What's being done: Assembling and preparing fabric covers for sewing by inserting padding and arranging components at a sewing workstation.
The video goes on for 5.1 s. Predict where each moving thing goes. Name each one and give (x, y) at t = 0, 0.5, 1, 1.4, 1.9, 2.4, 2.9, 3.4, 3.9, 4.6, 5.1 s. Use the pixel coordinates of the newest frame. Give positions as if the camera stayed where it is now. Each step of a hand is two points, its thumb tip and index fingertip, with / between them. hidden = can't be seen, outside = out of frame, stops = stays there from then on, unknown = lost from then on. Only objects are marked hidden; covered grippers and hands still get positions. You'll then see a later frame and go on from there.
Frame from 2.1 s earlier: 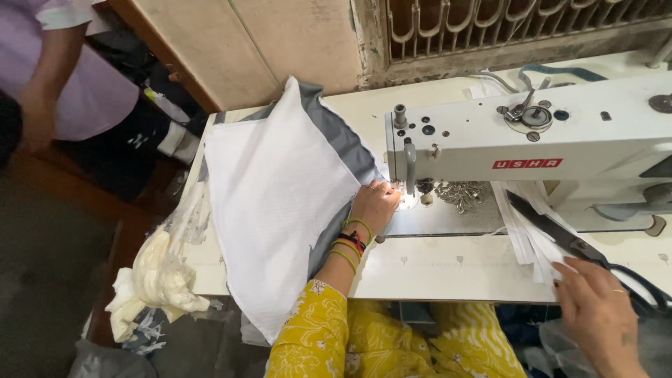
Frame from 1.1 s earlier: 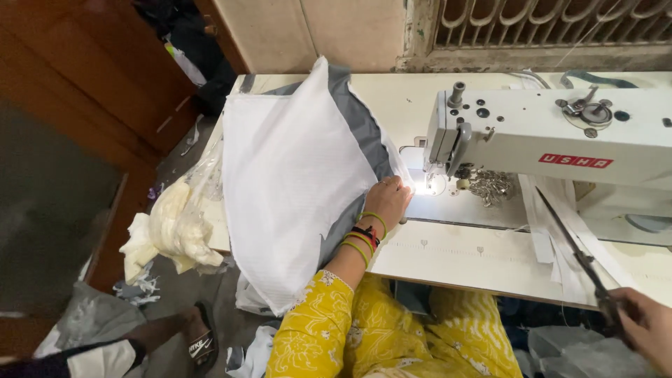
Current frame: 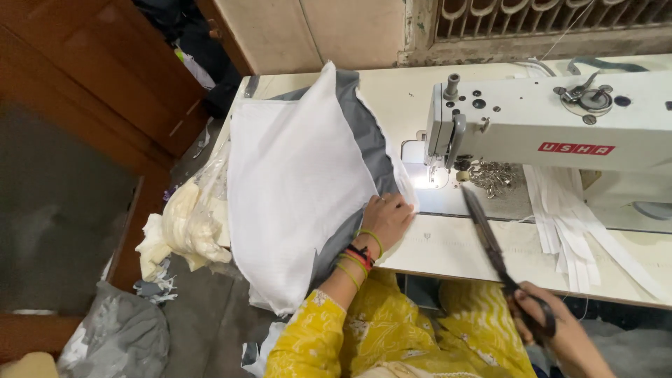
black tailor's scissors: (499, 265) (605, 249) stops
white and grey fabric cover: (313, 181) (334, 204) (335, 198) (336, 200) (339, 216) (346, 231) (347, 227) (347, 224) (345, 225) (340, 229) (338, 231)
left hand: (411, 214)/(410, 211) (402, 310)/(392, 283) (424, 309)/(416, 290) (423, 302)/(431, 279) (427, 318)/(430, 305) (438, 319)/(436, 313) (436, 324)/(437, 316) (435, 321)/(435, 313) (434, 318)/(430, 311) (431, 321)/(424, 314) (427, 323)/(422, 315)
right hand: (524, 297)/(513, 302) (624, 302)/(629, 295) (437, 309)/(431, 301) (431, 311)/(427, 298) (451, 333)/(446, 329) (450, 340)/(452, 333) (457, 326)/(447, 306) (447, 329)/(443, 324) (447, 331)/(442, 325) (506, 213)/(504, 203) (497, 203)/(499, 198)

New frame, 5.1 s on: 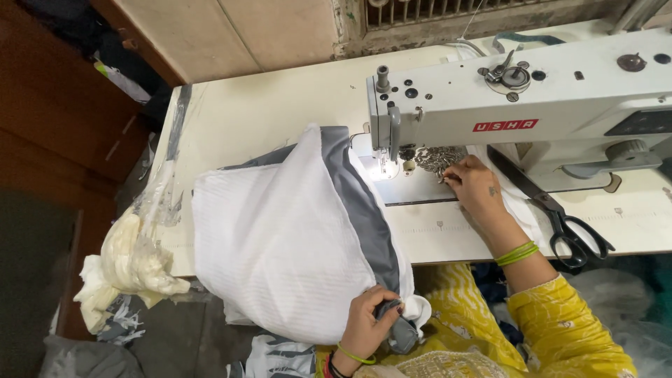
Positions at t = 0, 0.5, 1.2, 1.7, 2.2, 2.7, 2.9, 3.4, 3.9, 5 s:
small metal zipper slider: (442, 180) (445, 187) (425, 281) (417, 301) (414, 304) (413, 304) (411, 304) (410, 304) (405, 302) (396, 302)
left hand: (401, 309)/(395, 302) (400, 306)/(394, 299) (409, 308)/(404, 300) (408, 313)/(408, 303) (408, 311)/(408, 304) (409, 313)/(410, 307) (409, 313)/(409, 308) (407, 310)/(407, 307) (402, 303)/(400, 299) (397, 305)/(400, 298)
right hand: (448, 179)/(449, 174) (455, 189)/(452, 186) (434, 281)/(424, 279) (427, 300)/(421, 295) (428, 302)/(419, 301) (424, 303)/(417, 301) (420, 304)/(415, 297) (422, 307)/(413, 300) (422, 306)/(410, 298) (408, 297)/(407, 291)

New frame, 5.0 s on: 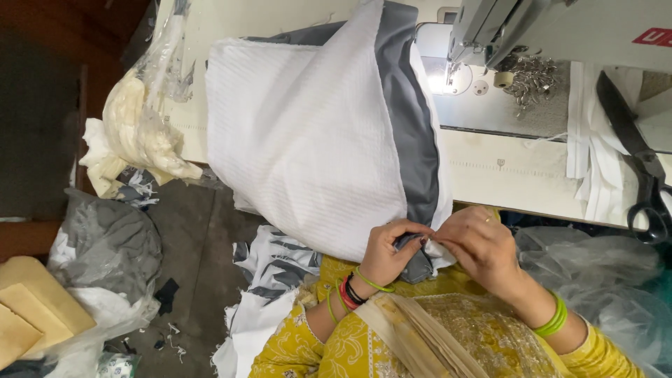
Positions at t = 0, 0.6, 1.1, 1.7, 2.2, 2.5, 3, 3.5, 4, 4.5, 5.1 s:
left hand: (422, 239)/(429, 232) (415, 233)/(419, 226) (415, 234)/(420, 229) (420, 238)/(425, 234) (423, 240)/(429, 234) (424, 241)/(430, 236) (424, 243)/(430, 235) (420, 241)/(425, 232) (420, 241)/(425, 235) (420, 241)/(424, 235) (423, 245)/(421, 243)
right hand: (441, 234)/(443, 229) (432, 245)/(431, 231) (436, 253)/(433, 251) (438, 246)/(438, 231) (438, 248)/(440, 233) (438, 249)/(438, 234) (440, 248)/(441, 234) (436, 242)/(439, 228) (435, 248)/(444, 238) (436, 247)/(451, 240) (433, 252)/(447, 246)

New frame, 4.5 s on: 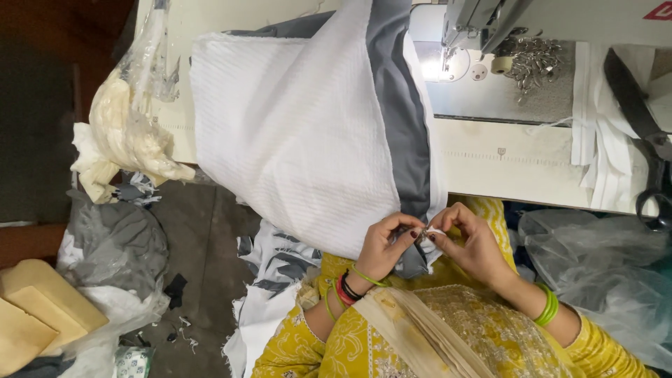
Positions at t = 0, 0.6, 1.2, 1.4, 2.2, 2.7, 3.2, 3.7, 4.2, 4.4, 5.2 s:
left hand: (417, 231)/(420, 225) (419, 235)/(418, 233) (420, 238)/(424, 228) (417, 235)/(420, 231) (421, 239)/(418, 237) (414, 229)/(414, 228) (415, 234)/(414, 233) (418, 230)/(418, 231) (422, 230)/(421, 229) (418, 226)/(420, 227) (425, 219)/(421, 220)
right hand: (433, 237)/(448, 230) (430, 242)/(444, 236) (435, 235)/(447, 229) (432, 239)/(445, 233) (430, 239)/(452, 239) (423, 243)/(436, 229) (425, 240)/(448, 239) (429, 240)/(446, 234) (425, 241)/(435, 228) (432, 248)/(413, 236) (436, 244)/(425, 224)

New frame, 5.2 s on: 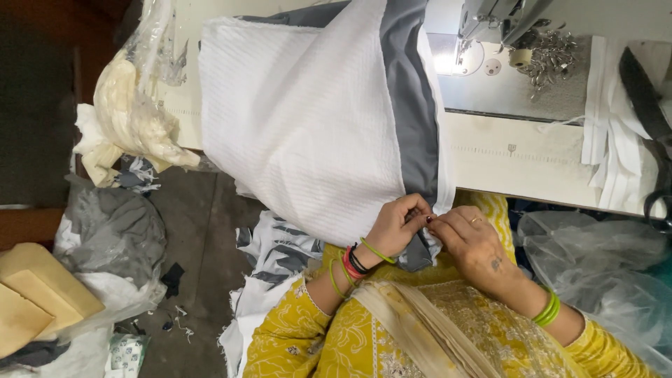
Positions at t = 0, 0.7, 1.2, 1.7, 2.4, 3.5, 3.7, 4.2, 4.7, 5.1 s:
white and grey fabric cover: (329, 117) (331, 119) (328, 118) (327, 117) (326, 119) (327, 118) (326, 118) (328, 117) (324, 122) (343, 126)
small metal zipper slider: (428, 222) (420, 224) (419, 229) (420, 237) (424, 237) (421, 224) hidden hidden hidden hidden
left hand: (431, 218)/(426, 218) (420, 216)/(416, 213) (417, 226)/(418, 225) (418, 236)/(417, 233) (421, 232)/(421, 229) (423, 221)/(421, 220) (418, 212)/(416, 213) (429, 230)/(424, 226) (468, 204)/(461, 203) (465, 198)/(467, 192)
right hand: (442, 243)/(433, 223) (427, 233)/(433, 220) (427, 234)/(432, 224) (426, 241)/(445, 237) (429, 239)/(452, 236) (438, 239)/(426, 223) (438, 241)/(426, 225) (440, 251)/(432, 242) (472, 226)/(469, 210) (481, 219)/(495, 207)

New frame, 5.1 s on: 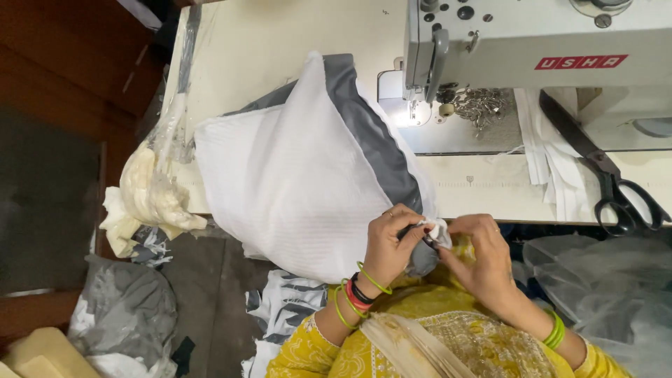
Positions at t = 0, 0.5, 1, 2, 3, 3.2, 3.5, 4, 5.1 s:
left hand: (427, 226)/(427, 221) (396, 241)/(401, 231) (402, 247)/(406, 237) (416, 259)/(409, 246) (422, 278)/(423, 271) (427, 276)/(432, 265) (419, 253)/(416, 245) (414, 244)/(414, 246) (422, 244)/(416, 240)
right hand: (446, 244)/(453, 231) (448, 238)/(447, 235) (440, 243)/(433, 246) (437, 241)/(433, 227) (443, 263)/(439, 253) (437, 262)/(434, 253) (434, 257)/(429, 246) (427, 260)/(425, 244) (433, 258)/(433, 247)

